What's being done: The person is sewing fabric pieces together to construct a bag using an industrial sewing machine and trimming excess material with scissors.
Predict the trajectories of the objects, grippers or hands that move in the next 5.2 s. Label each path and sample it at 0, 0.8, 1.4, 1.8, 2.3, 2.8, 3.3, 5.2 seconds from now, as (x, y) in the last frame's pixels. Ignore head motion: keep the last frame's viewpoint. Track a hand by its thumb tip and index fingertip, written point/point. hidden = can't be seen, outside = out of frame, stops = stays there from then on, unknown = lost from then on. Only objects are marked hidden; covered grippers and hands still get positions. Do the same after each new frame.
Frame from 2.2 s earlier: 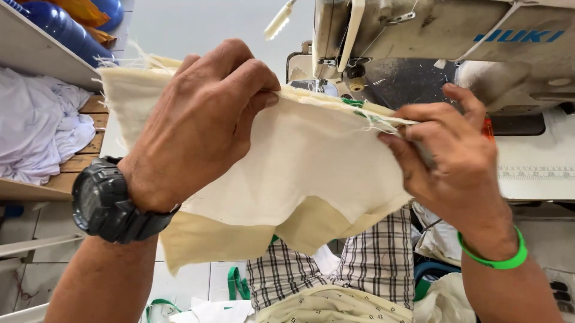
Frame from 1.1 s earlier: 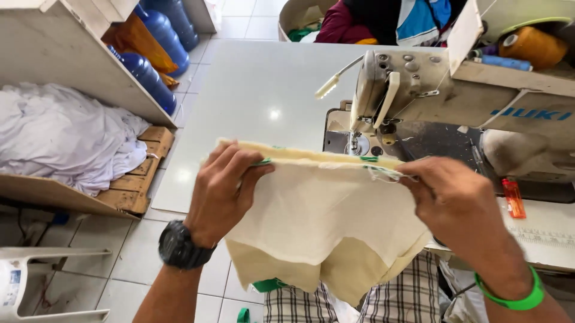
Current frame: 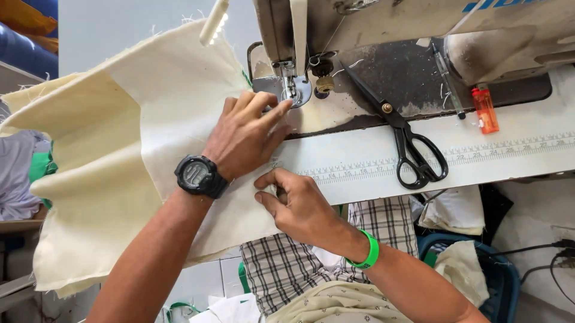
cream and white fabric bag with green handles: (148, 148) (141, 150) (146, 160) (144, 161) (151, 163) (150, 162) (181, 136) (189, 126)
left hand: (284, 126)/(286, 110) (251, 121)/(257, 117) (263, 141)/(253, 106) (262, 144)/(249, 97) (263, 144)/(247, 103) (269, 150)/(250, 102) (298, 129)/(281, 79) (301, 117)/(288, 75)
right hand: (262, 201)/(258, 191) (262, 197)/(258, 188) (271, 195)/(269, 172) (266, 198)/(266, 172) (266, 198)/(266, 174) (265, 198)/(268, 174) (290, 179)/(295, 153) unknown

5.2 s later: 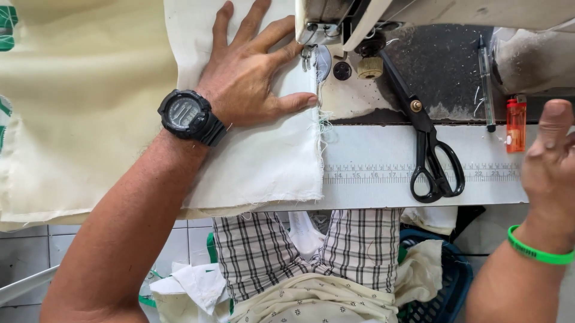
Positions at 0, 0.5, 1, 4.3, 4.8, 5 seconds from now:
cream and white fabric bag with green handles: (166, 90) (164, 83) (169, 76) (175, 87) (248, 109) (250, 97)
left hand: (315, 102)/(305, 42) (313, 102)/(306, 38) (315, 96)/(303, 46) (298, 200)/(303, 162) (302, 198)/(307, 169) (295, 195)/(300, 155)

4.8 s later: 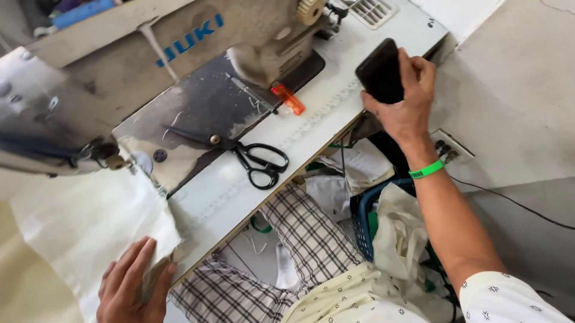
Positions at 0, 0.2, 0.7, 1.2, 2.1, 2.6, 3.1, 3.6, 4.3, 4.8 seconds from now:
cream and white fabric bag with green handles: (58, 247) (65, 236) (76, 228) (81, 227) (84, 230) (86, 229) (83, 227) (84, 223) (98, 226) (18, 275)
black smartphone: (382, 74) (377, 66) (373, 58) (374, 59) (377, 63) (377, 63) (377, 67) (380, 68) (420, 75) hidden
left hand: (171, 263)/(152, 243) (173, 263)/(150, 236) (168, 262)/(148, 238) (168, 262)/(149, 239) (171, 260)/(149, 237) (168, 261)/(148, 237) (168, 261)/(149, 238) (168, 262)/(147, 237) (167, 259)/(146, 238) (160, 265)/(136, 244)
right hand: (369, 92)/(400, 50) (363, 86)/(397, 43) (356, 83)/(396, 42) (357, 85)/(394, 42) (357, 87)/(397, 46) (357, 88)/(397, 47) (358, 88)/(397, 49) (358, 91)/(401, 50) (395, 86)/(431, 65) unknown

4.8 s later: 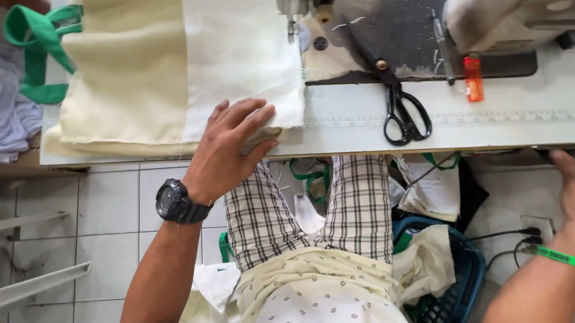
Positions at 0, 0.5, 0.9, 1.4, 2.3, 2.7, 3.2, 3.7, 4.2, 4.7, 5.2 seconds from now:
cream and white fabric bag with green handles: (184, 63) (174, 74) (178, 68) (172, 71) (184, 83) (181, 70) (187, 76) (183, 70) (183, 63) (180, 66) (182, 68)
black tailor's scissors: (385, 73) (385, 73) (385, 73) (385, 73) (385, 73) (385, 73) (385, 73) (385, 73) (385, 73) (385, 73) (388, 86)
left hand: (272, 143)/(271, 111) (274, 126)/(273, 109) (249, 96)/(253, 92) (236, 142)/(234, 128) (310, 172)/(297, 172) (291, 112)/(254, 93) (231, 207)/(236, 168) (252, 103)/(260, 95) (297, 116)/(293, 108) (294, 95)/(292, 76) (301, 71)/(302, 75)

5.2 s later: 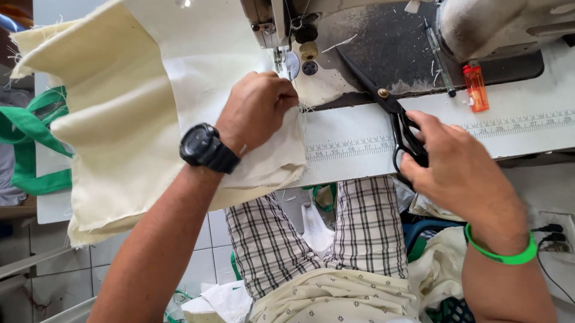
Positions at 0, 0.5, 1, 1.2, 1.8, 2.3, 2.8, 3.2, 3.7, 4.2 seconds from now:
cream and white fabric bag with green handles: (171, 108) (170, 109) (169, 107) (169, 108) (177, 111) (177, 123) (175, 128) stops
black tailor's scissors: (388, 100) (378, 158) (348, 138) (360, 138) (397, 140) (388, 88) (381, 90) stops
left hand: (294, 96)/(296, 99) (295, 91)/(294, 91) (299, 94)/(299, 93) (288, 81)/(290, 86) (169, 64)/(171, 64) (292, 155)/(288, 153) (287, 158)/(284, 157) (286, 171)/(283, 169) (287, 162)/(285, 166) (225, 222)/(212, 215)
right hand: (400, 157)/(411, 112) (397, 219)/(406, 173) (373, 196)/(371, 160) (386, 195)/(384, 163) (407, 204)/(428, 158) (405, 137)/(402, 115) (295, 180)/(299, 174) (295, 184)/(299, 182) (293, 186)/(297, 177) (271, 191)/(275, 190)

